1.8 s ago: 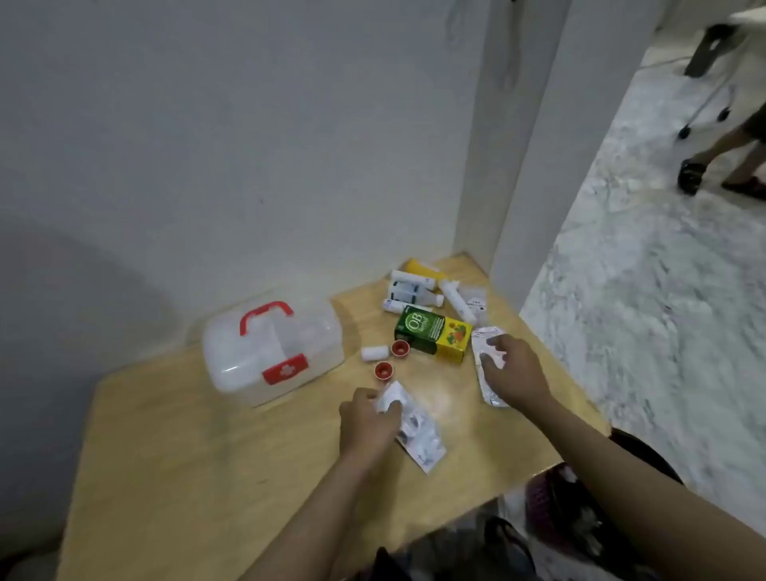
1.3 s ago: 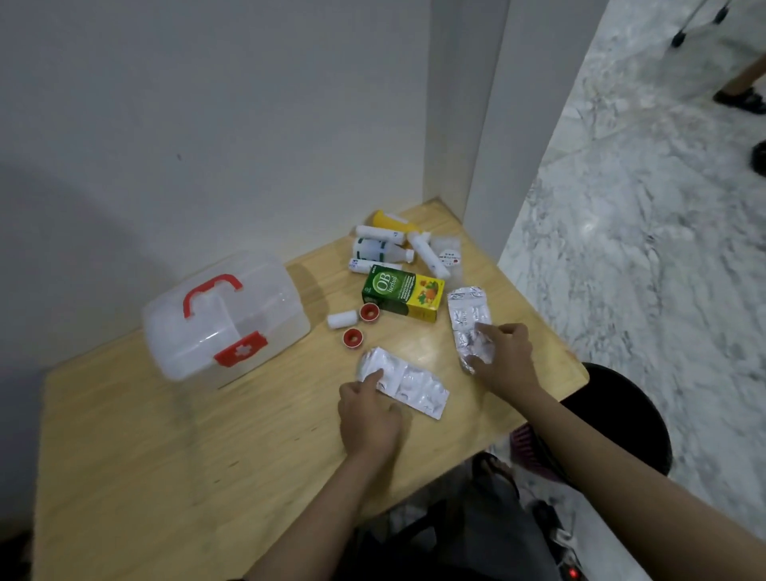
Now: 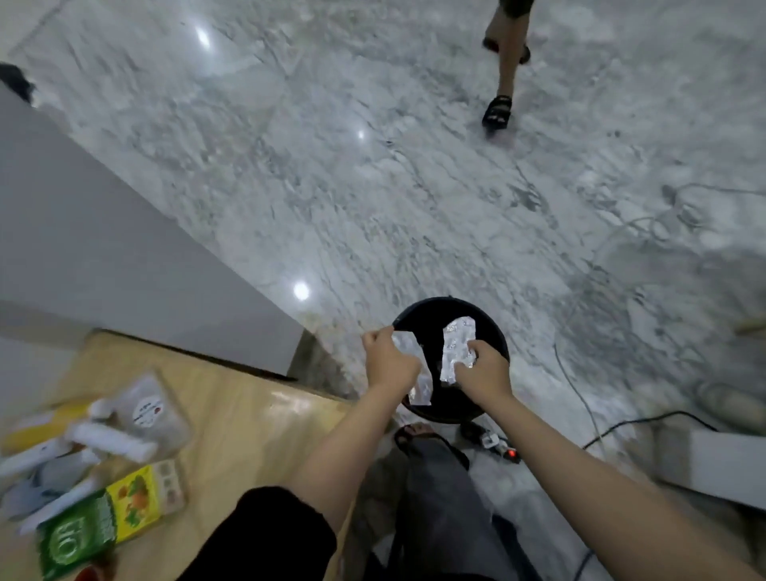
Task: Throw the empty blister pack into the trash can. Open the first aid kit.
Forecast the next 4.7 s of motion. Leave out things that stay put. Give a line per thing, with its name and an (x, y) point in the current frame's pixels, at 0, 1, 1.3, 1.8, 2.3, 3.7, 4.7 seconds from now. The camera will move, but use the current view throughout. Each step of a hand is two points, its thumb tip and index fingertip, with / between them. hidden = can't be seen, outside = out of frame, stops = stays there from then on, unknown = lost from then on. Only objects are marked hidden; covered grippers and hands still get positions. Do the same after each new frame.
left hand: (405, 359)/(391, 323) (381, 353)/(347, 324) (136, 562)/(74, 521) outside outside outside outside
right hand: (465, 366)/(472, 356) (402, 341)/(411, 315) (182, 473)/(182, 423) outside outside outside outside

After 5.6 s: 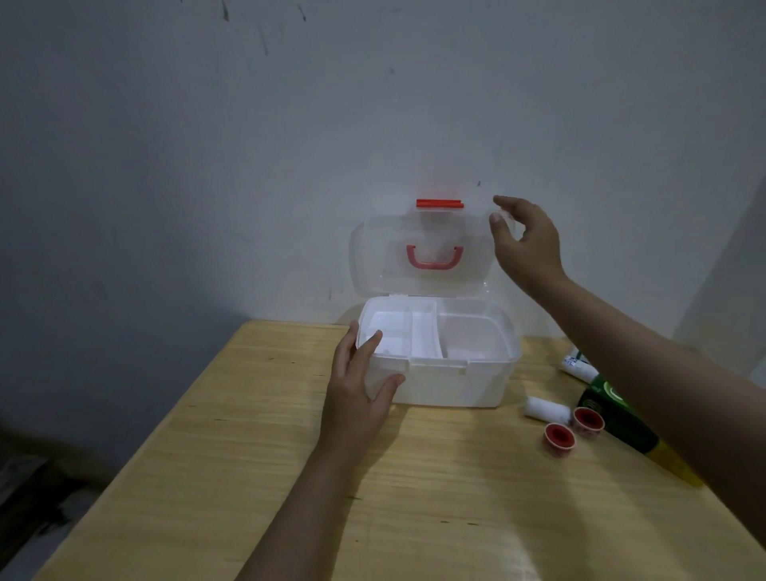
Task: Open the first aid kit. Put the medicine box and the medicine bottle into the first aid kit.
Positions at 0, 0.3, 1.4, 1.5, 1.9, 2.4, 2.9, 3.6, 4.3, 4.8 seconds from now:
green and yellow medicine box: (632, 428) (632, 428) (670, 399) (666, 377) (525, 319) (460, 338) (443, 342) (451, 349) stops
long white gauze roll: (692, 392) (692, 392) (692, 392) (692, 392) (692, 392) (692, 392) (692, 392) (692, 392) (691, 393) (552, 308)
left hand: (398, 377)/(379, 331) (400, 377)/(378, 333) (395, 354)/(365, 330) stops
right hand: (495, 215)/(496, 198) (548, 255)/(543, 238) (699, 436)/(703, 413) (701, 404)/(704, 380) (550, 313)/(545, 299) (451, 337)/(456, 324) (446, 352)/(447, 341) (564, 330)/(564, 316) (708, 416)/(709, 406) (573, 330)/(576, 316)

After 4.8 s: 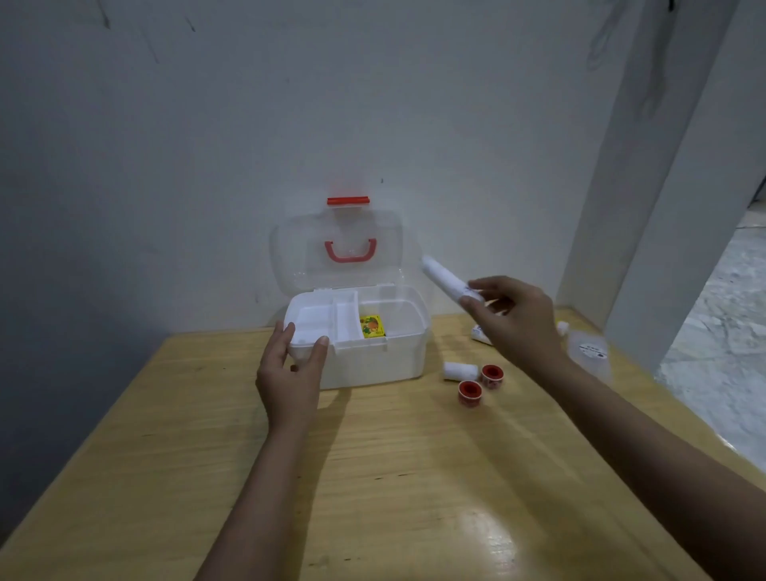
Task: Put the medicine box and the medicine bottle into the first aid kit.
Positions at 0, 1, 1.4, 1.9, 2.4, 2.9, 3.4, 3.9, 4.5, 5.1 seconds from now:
long white gauze roll: (451, 281) (346, 316) stops
clear plastic packet: (590, 356) (590, 356) (581, 354) (590, 354) (535, 301) (393, 307) (372, 315) (368, 317) hidden hidden
left hand: (322, 341)/(291, 322) (324, 340)/(295, 322) (323, 340)/(294, 323) (323, 340)/(294, 322) (322, 341)/(293, 324) (322, 341)/(293, 323) (324, 336)/(291, 318) (324, 334)/(289, 303) stops
right hand: (465, 296)/(467, 285) (393, 310)/(393, 309) (560, 359)/(586, 350) (569, 364)/(592, 362) (540, 317)/(553, 305) (408, 302)/(412, 285) (384, 322)/(386, 302) (373, 322)/(376, 303) (519, 324)/(515, 313) (519, 345)/(523, 333)

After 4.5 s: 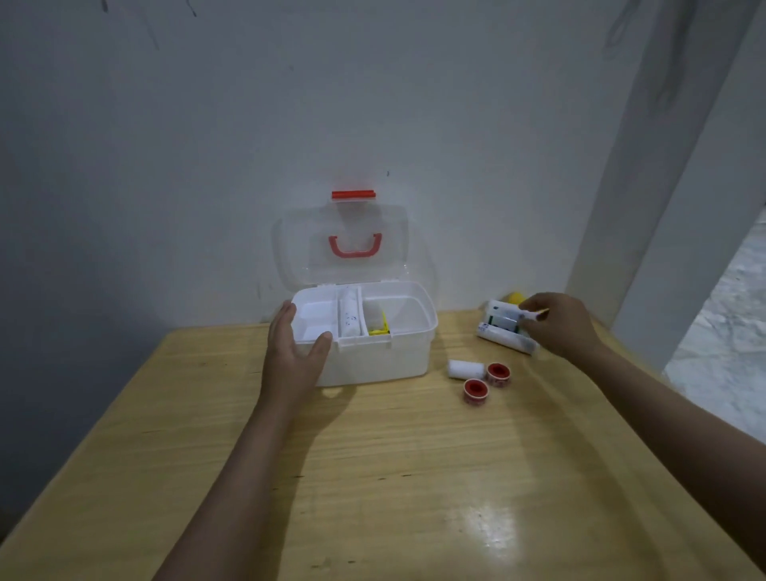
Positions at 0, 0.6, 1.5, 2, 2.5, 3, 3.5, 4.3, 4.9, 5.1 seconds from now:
clear medicine bottle with white cap: (505, 321) (515, 324) (496, 282) (400, 312) (377, 317) stops
yellow medicine bottle: (516, 300) (516, 300) (516, 300) (516, 300) (516, 300) (531, 305) (539, 310) (459, 278) (405, 319) (405, 320)
right hand: (525, 321)/(521, 310) (524, 343)/(529, 330) (526, 288)/(529, 274) (411, 293)/(406, 276) (379, 315)/(372, 301) (539, 310)/(539, 302) (566, 328)/(561, 318) (491, 276)/(496, 255) (406, 311)/(405, 300) (408, 313)/(406, 303)

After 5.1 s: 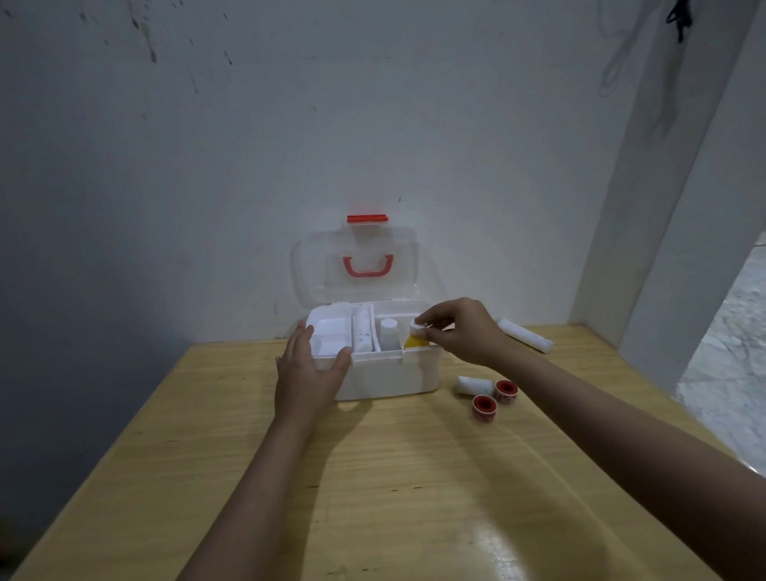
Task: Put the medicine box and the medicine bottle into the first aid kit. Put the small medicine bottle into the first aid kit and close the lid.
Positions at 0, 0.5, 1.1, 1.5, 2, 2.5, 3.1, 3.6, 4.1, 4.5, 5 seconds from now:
long white gauze roll: (505, 354) (502, 354) (506, 353) (474, 291) (421, 312) stops
long white gauze roll: (524, 335) (522, 334) (508, 341) (468, 280) (450, 307) (433, 332) stops
red medical tape roll: (505, 391) (505, 391) (505, 391) (505, 391) (505, 391) (505, 391) (508, 392) (491, 408) (489, 411) (486, 411) (406, 356)
red medical tape roll: (483, 407) (483, 407) (483, 407) (483, 407) (483, 407) (483, 407) (483, 407) (483, 407) (463, 418) (461, 418) (411, 318)
right hand: (419, 330)/(417, 320) (517, 359)/(524, 341) (515, 361)/(521, 352) (484, 296)/(491, 283) (423, 325)/(410, 312) (440, 309)/(434, 286) (506, 402)/(499, 391) (484, 423)/(474, 403) (479, 426)/(466, 411) (471, 425)/(462, 415) (427, 326)/(419, 316)

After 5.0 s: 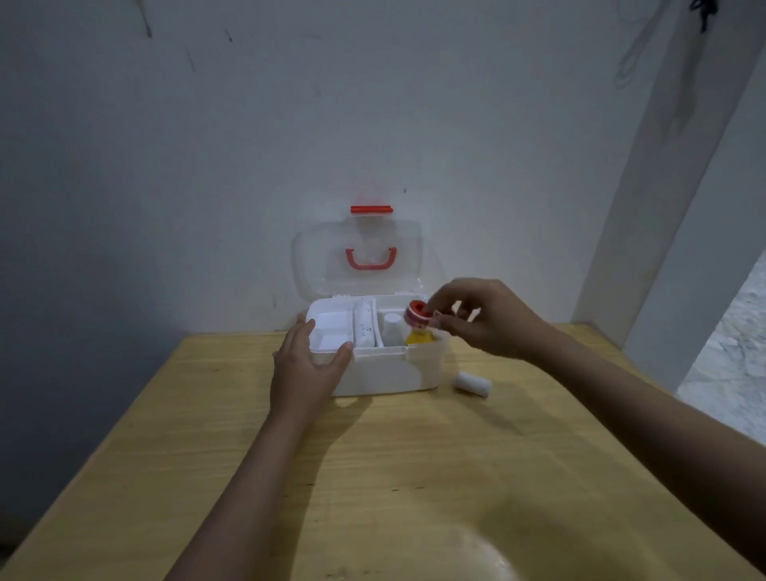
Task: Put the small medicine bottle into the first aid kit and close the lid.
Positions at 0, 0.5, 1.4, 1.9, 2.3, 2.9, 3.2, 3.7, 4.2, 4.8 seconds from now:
red medical tape roll: (409, 352) (338, 301) (335, 311) stops
red medical tape roll: (418, 314) (315, 315) (320, 321) (320, 321) (320, 321) (320, 321) (320, 321) (320, 321) hidden hidden
short white gauze roll: (473, 383) (473, 383) (473, 383) (464, 333) (353, 310) (328, 341) (328, 341) (328, 341) hidden hidden
left hand: (347, 344)/(312, 318) (347, 346)/(312, 321) (349, 345)/(310, 319) (348, 345)/(307, 320) (348, 346)/(309, 322) (348, 346)/(309, 320) (348, 346)/(309, 319) (350, 343)/(290, 300) (337, 330)/(338, 311) (340, 324)/(339, 307)
right hand: (433, 322)/(425, 312) (328, 311)/(321, 312) (479, 366)/(477, 359) (478, 337)/(478, 332) (369, 301)/(364, 296) (370, 241)/(371, 222) (379, 237)/(388, 205) (378, 292)/(394, 260) (379, 346)/(393, 338) (380, 348)/(389, 316)

